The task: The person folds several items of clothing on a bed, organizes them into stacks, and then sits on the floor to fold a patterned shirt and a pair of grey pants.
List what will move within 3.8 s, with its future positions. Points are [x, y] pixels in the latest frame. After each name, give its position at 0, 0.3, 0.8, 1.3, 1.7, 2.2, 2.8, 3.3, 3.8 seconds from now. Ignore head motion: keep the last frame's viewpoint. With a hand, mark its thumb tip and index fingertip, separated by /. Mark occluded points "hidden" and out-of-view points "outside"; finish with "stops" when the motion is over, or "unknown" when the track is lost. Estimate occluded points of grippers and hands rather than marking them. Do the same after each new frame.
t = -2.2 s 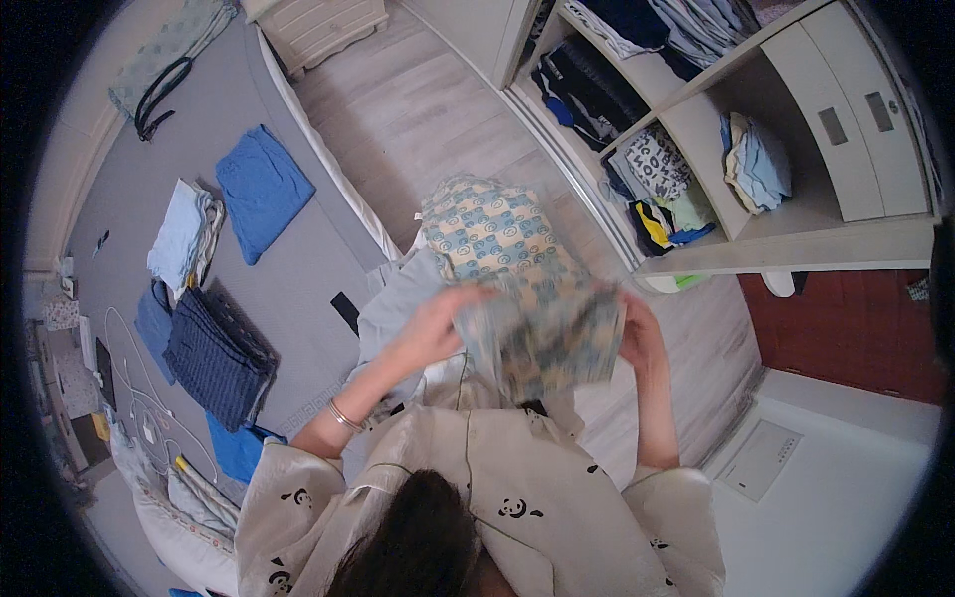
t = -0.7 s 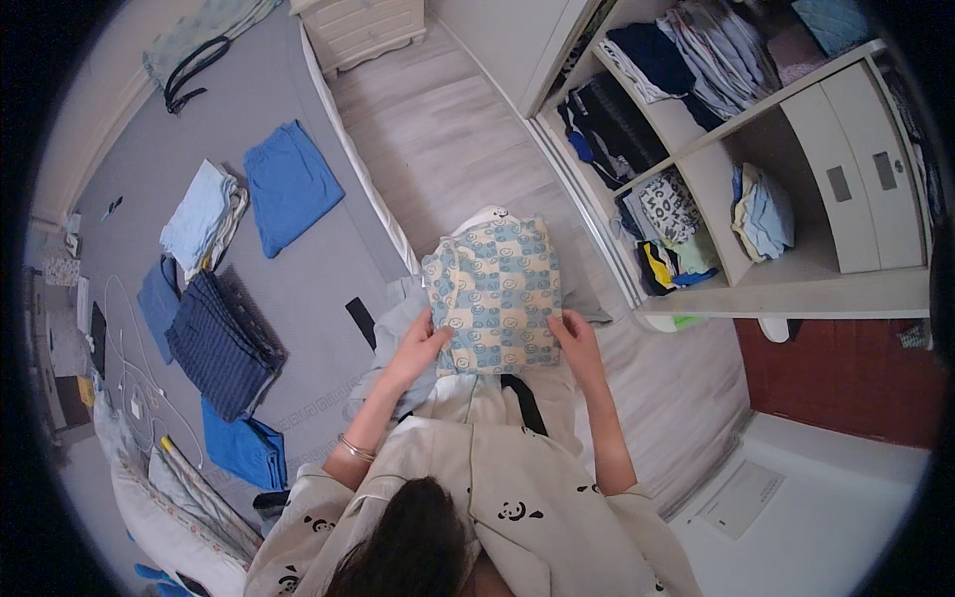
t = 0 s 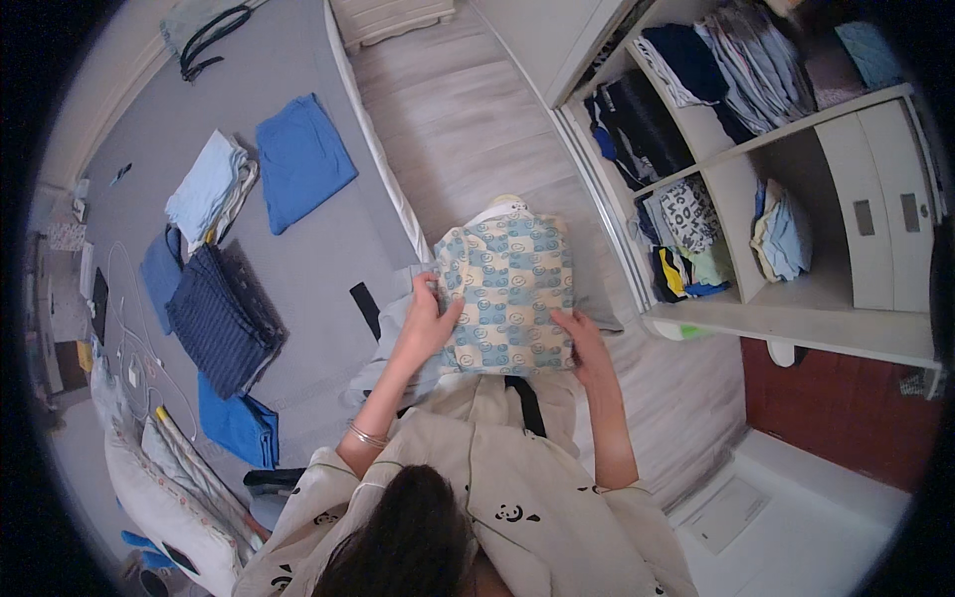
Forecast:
blue and cream checkered garment: [506, 294] [485, 286] [321, 282] stops
grey long-sleeved shirt: [391, 340] [391, 340] [391, 340] [484, 293] [510, 294] [519, 197] outside [503, 365] [513, 356]
left hand: [458, 300]/[440, 284] [425, 274]/[438, 274] [298, 325]/[288, 306] [470, 351]/[472, 317] [409, 381]/[408, 354] [240, 274]/[235, 234] unknown
right hand: [558, 313]/[551, 310] [543, 280]/[526, 271] [406, 308]/[406, 289] [572, 288]/[591, 273] [620, 254]/[631, 231] [817, 184]/[818, 175] [856, 173]/[855, 164] [675, 360]/[680, 346] [677, 367]/[678, 360]

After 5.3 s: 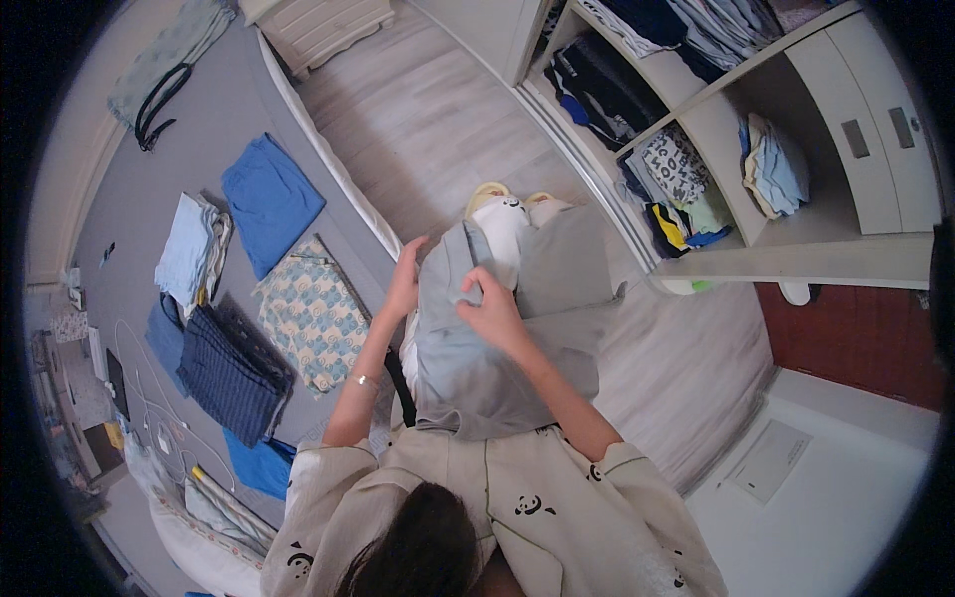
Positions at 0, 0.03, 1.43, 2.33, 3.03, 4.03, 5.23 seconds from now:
grey long-sleeved shirt: [477, 351] [478, 351] [542, 328] [686, 92] [475, 300] [499, 246] [499, 246]
grey pants: [567, 261] [567, 261] [567, 261] [567, 261] [567, 261] [645, 249] [485, 362]
left hand: [438, 272]/[431, 243] [438, 266]/[432, 239] [488, 352]/[508, 305] [568, 251]/[618, 25] [441, 315]/[433, 291] [462, 288]/[498, 293] [415, 516]/[449, 508]
right hand: [459, 307]/[470, 289] [460, 306]/[469, 289] [617, 380]/[620, 341] [866, 312]/[879, 228] [514, 306]/[513, 291] [654, 311]/[657, 254] [526, 196]/[514, 205]

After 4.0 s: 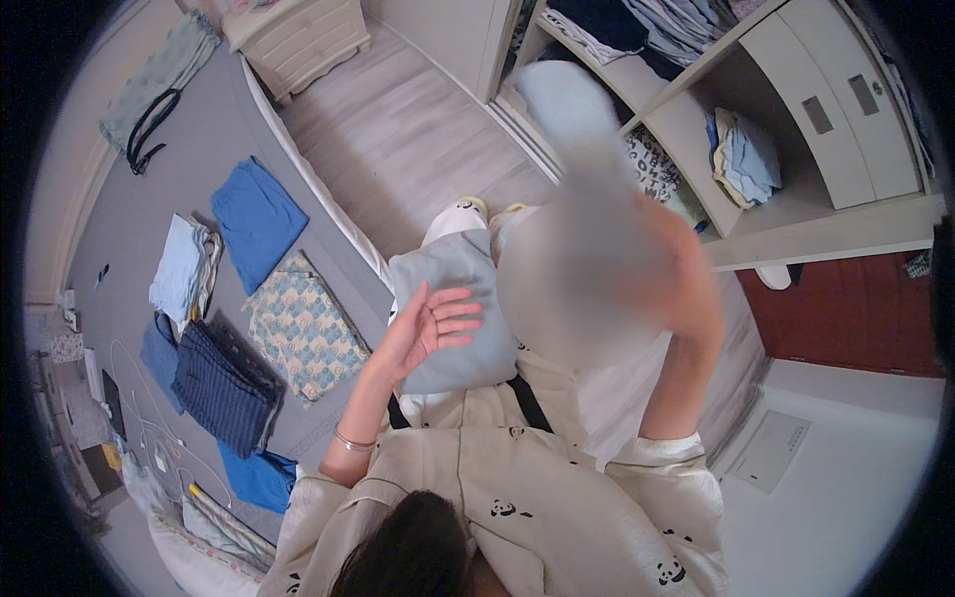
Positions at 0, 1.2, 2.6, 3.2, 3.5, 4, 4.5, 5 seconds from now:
grey long-sleeved shirt: [452, 316] [452, 316] [452, 316] [452, 316] [452, 316] [451, 246] [441, 251] hidden
grey pants: [579, 224] [459, 358] [405, 317] [449, 313] [475, 322] [472, 318] [475, 324] [481, 306]
left hand: [432, 289]/[467, 293] [391, 500]/[424, 492] [269, 265]/[282, 254] [370, 243]/[390, 227] [495, 302]/[499, 271] [430, 375]/[420, 325] [428, 415]/[411, 408] [431, 365]/[430, 326]
right hand: [604, 287]/[599, 232] [496, 205]/[485, 215] [450, 357]/[432, 324] [527, 342]/[510, 314] [555, 331]/[556, 314] [530, 303]/[548, 291] [542, 296]/[542, 290] [561, 257]/[563, 220]

